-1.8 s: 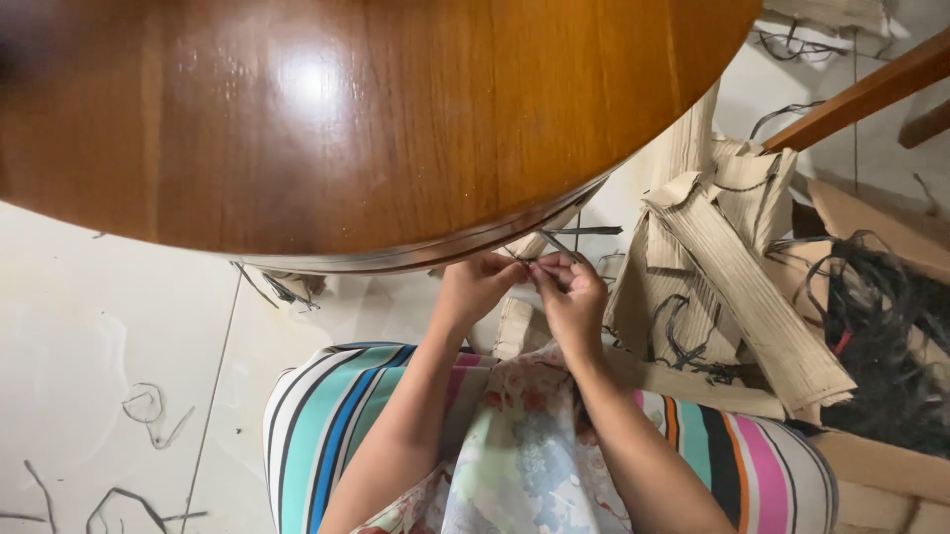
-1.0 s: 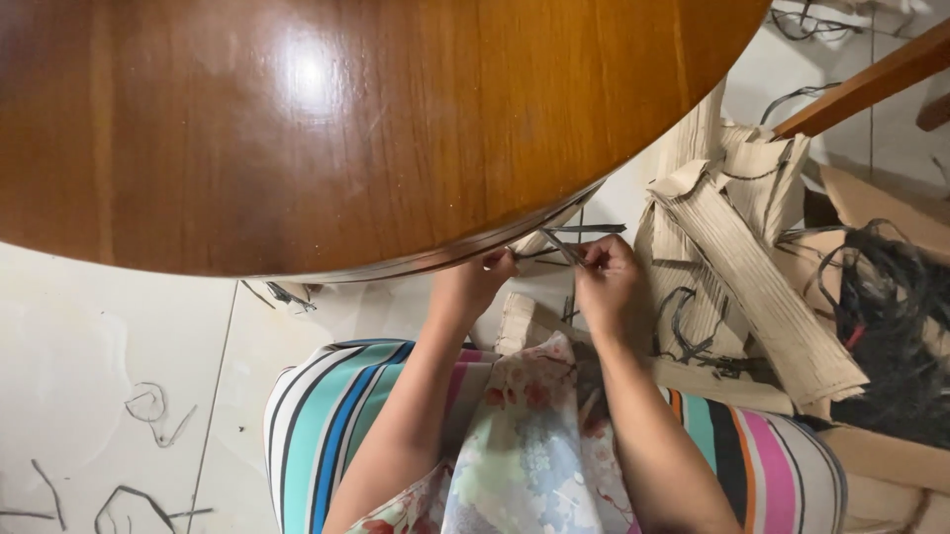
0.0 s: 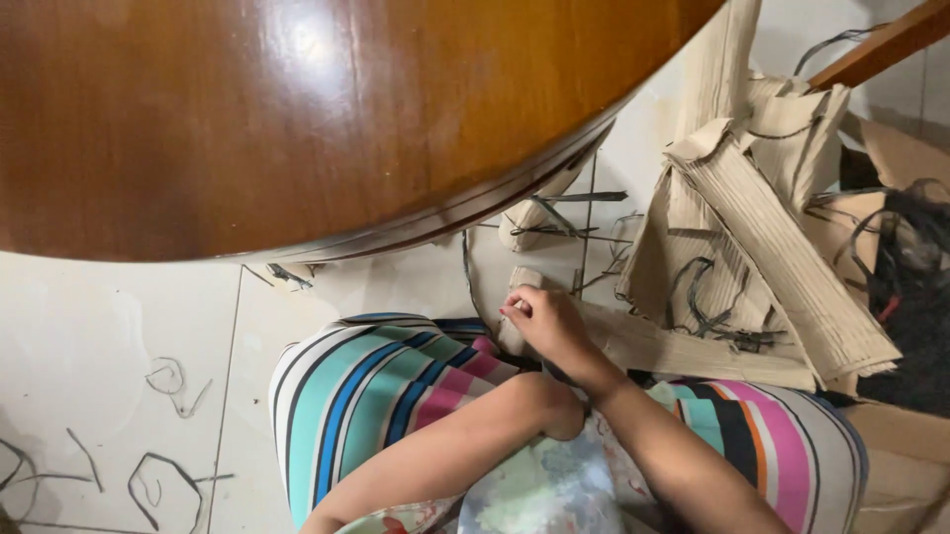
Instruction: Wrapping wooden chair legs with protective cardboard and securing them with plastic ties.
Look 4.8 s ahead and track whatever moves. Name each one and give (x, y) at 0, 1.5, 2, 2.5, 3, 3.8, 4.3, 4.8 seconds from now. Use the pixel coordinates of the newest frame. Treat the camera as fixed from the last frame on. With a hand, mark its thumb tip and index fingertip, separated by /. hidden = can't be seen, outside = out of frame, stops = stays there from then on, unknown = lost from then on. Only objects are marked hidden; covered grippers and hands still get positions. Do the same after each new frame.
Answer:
black plastic tie: (471, 277) hidden hidden hidden hidden (524, 263) (545, 266) (547, 263)
left hand: (578, 405)/(560, 415) (498, 228)/(483, 202) (494, 212)/(481, 196) (488, 214)/(481, 206) (486, 220)/(486, 220) (531, 270)/(522, 261) (543, 249)/(539, 252) (539, 255)/(533, 251)
right hand: (507, 310)/(509, 307) (571, 208)/(574, 205) (577, 186)/(586, 202) (580, 202)/(586, 213) (574, 205)/(580, 205) (555, 250)/(558, 249) (537, 258)/(552, 245) (533, 267)/(545, 256)

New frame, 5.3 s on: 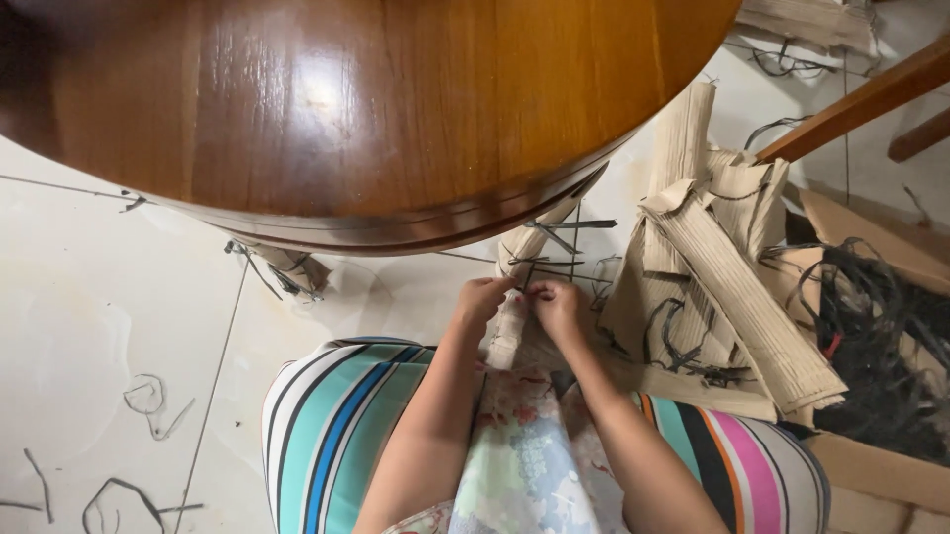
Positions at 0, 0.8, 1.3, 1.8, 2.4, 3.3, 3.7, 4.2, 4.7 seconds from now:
black plastic tie: (522, 288) (512, 282) (510, 280) (509, 274) (505, 272) (526, 272) (522, 272) (517, 277) (514, 288)
left hand: (517, 281)/(508, 288) (515, 293)/(511, 298) (507, 292)/(512, 289) (480, 268)/(486, 270) (466, 268)/(471, 269) (512, 278)/(509, 275) (514, 278)/(509, 273) (523, 275)/(516, 272) (515, 275)/(510, 277)
right hand: (533, 300)/(525, 292) (517, 277)/(522, 279) (515, 286)/(519, 279) (533, 289)/(535, 291) (532, 269)/(538, 285) (548, 277)/(547, 289) (535, 272)/(535, 270) (512, 281)/(518, 278) (502, 283)/(514, 278)

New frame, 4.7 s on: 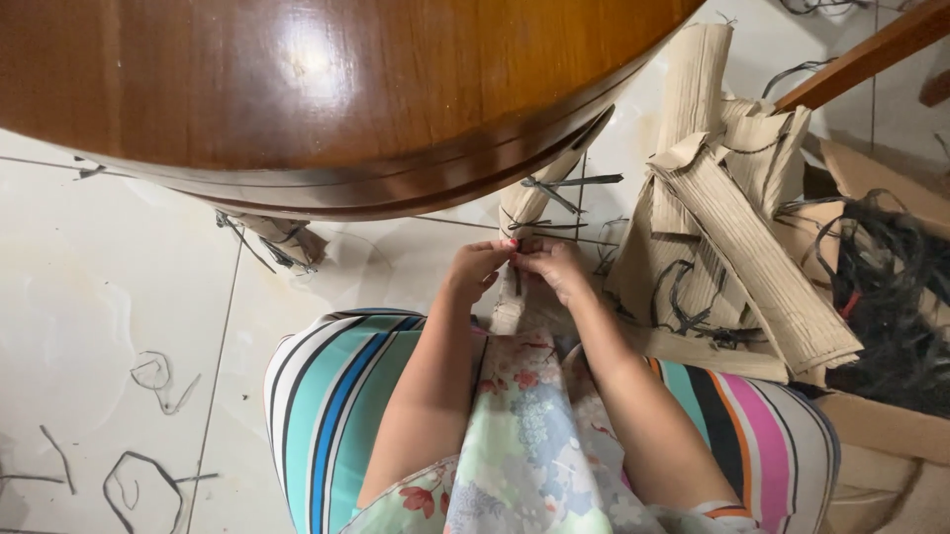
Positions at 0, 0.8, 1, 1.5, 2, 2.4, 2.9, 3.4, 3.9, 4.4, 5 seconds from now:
left hand: (515, 245)/(510, 247) (517, 254)/(513, 246) (516, 256)/(515, 251) (521, 253)/(520, 252) (514, 254)/(512, 247) (515, 254)/(515, 247) (510, 251)/(513, 250) (509, 261)/(514, 253) (504, 260)/(513, 249) (494, 253)/(505, 248) (508, 275)/(488, 262)
right hand: (502, 254)/(514, 248) (524, 247)/(524, 242) (511, 246)/(518, 243) (510, 240)/(524, 240) (520, 247)/(537, 239) (522, 249)/(538, 237) (523, 248)/(541, 231) (522, 247)/(527, 248) (520, 248)/(523, 248) (526, 244)/(520, 241) (554, 244)/(556, 243)

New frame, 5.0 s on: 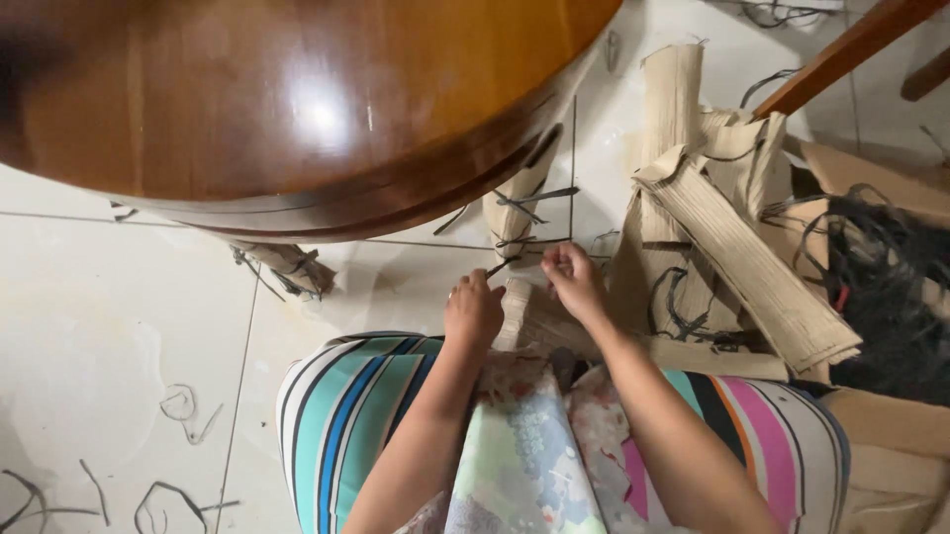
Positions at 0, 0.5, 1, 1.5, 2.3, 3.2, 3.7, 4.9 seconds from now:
round-seat wooden chair: (289, 92) (289, 92) (289, 92) (289, 92) (289, 92) (289, 92) (289, 92) (325, 9)
corrugated cardboard strip: (745, 258) (745, 258) (745, 258) (745, 258) (727, 253) (675, 219) (694, 202) (579, 220)
left hand: (502, 292)/(483, 281) (593, 377)/(588, 358) (710, 373)/(723, 366) (822, 369)/(844, 350) (803, 377)/(805, 330) (639, 375)/(646, 312) (645, 377)/(660, 311) (520, 330)/(413, 285)
right hand: (544, 260)/(546, 259) (663, 367)/(656, 361) (761, 347)/(755, 339) (820, 372)/(835, 362) (778, 337)/(787, 341) (743, 375)/(748, 324) (650, 259)/(716, 222) (512, 255)/(533, 215)

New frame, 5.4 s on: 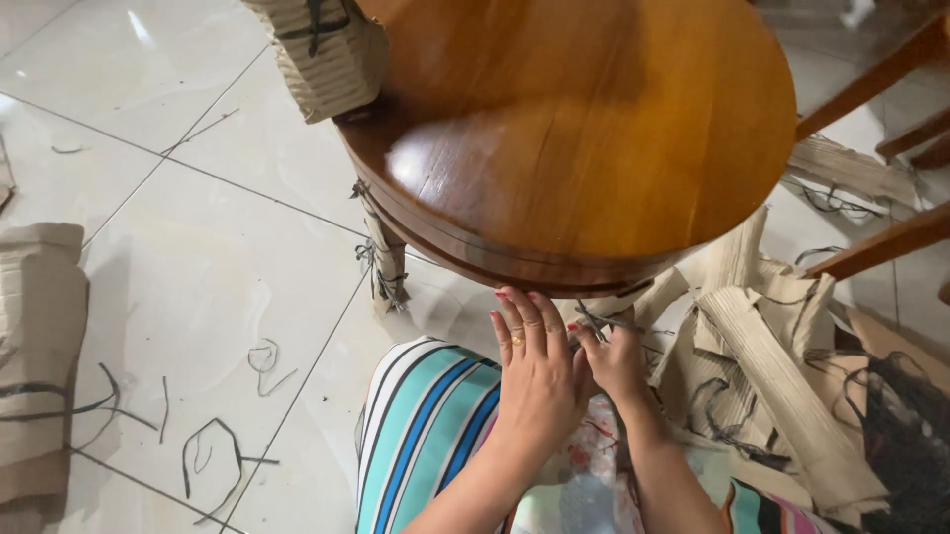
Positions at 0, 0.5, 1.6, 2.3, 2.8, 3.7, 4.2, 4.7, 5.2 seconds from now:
round-seat wooden chair: (564, 126) (479, 127) (392, 145) (393, 133) (344, 196) (362, 217) (384, 178) (399, 202) (477, 223)
left hand: (586, 349)/(539, 294) (442, 320)/(370, 277) (586, 256)/(561, 253) (582, 251)/(557, 219) (578, 316)/(565, 289) (515, 453)/(550, 461) (547, 408)/(544, 400) (502, 491)/(505, 468) outside
right hand: (572, 324)/(602, 304) (474, 331)/(482, 309) (568, 200)/(582, 173) (560, 199)/(560, 185) (557, 256)/(564, 250) (591, 310)/(622, 284) (550, 299)/(552, 273) (528, 354)/(553, 320) (567, 402)/(591, 378)

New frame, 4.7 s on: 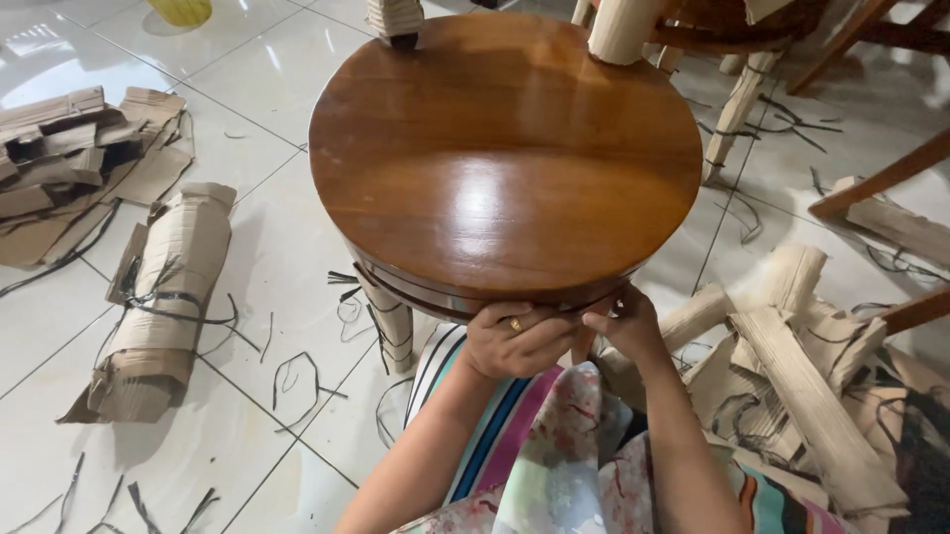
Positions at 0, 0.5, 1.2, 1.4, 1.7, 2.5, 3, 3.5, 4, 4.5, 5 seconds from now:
round-seat wooden chair: (505, 160) (560, 180) (592, 137) (590, 133) (587, 118) (526, 161) stops
corrugated cardboard strip: (680, 326) (680, 326) (680, 326) (680, 326) (680, 326) (680, 326) (697, 313) (694, 295) (763, 285) (664, 352) (655, 284)
left hand: (562, 338)/(561, 343) (564, 390)/(571, 386) (599, 302)/(573, 305) (598, 283)/(576, 291) (592, 242)/(573, 256) (636, 370)/(644, 365) (625, 384)/(619, 358) (641, 371)/(631, 347) (683, 316)/(674, 299) (639, 318)/(648, 305) (612, 285)/(623, 285)
right hand: (579, 320)/(604, 298) (609, 360)/(633, 348) (622, 317)/(642, 314) (624, 306)/(646, 304) (615, 277)/(644, 272) (670, 387)/(667, 370) (632, 369)/(664, 343) (664, 340)/(678, 348) (657, 361)/(665, 356) (624, 338)/(635, 337) (591, 366)/(597, 348)

